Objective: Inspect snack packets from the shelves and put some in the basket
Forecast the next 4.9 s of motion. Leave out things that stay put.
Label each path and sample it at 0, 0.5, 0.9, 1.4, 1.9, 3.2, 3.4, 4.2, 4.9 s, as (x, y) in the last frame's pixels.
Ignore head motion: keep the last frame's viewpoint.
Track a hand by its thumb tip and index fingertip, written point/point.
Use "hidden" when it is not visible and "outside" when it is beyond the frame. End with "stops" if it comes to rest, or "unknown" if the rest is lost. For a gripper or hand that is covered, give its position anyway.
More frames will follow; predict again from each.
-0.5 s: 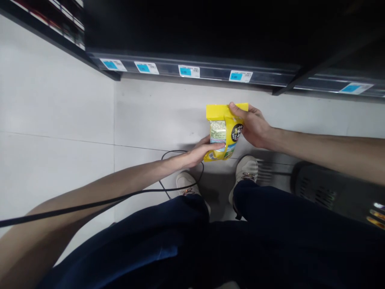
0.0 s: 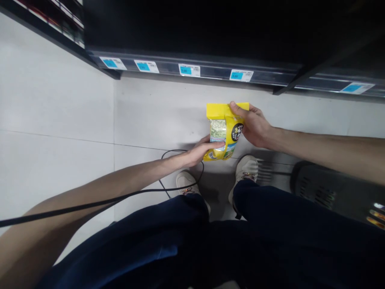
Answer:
yellow snack packet: (225, 131) (225, 134) (225, 135) (225, 134) (226, 133) (227, 135) (227, 135) (227, 135) (228, 138)
left hand: (225, 143)/(229, 135) (225, 145)/(229, 135) (223, 132)/(233, 134) (221, 129)/(232, 131) (223, 125)/(226, 123) (226, 133)/(224, 133) (227, 133)/(224, 132) (225, 136)/(223, 132) (229, 137)/(226, 130)
right hand: (227, 101)/(230, 107) (221, 117)/(223, 117) (220, 119)/(220, 116) (219, 118)/(220, 115) (220, 117)/(222, 114) (221, 119)/(222, 116) (222, 119)/(224, 117) (221, 117)/(221, 115) (221, 131)/(219, 120)

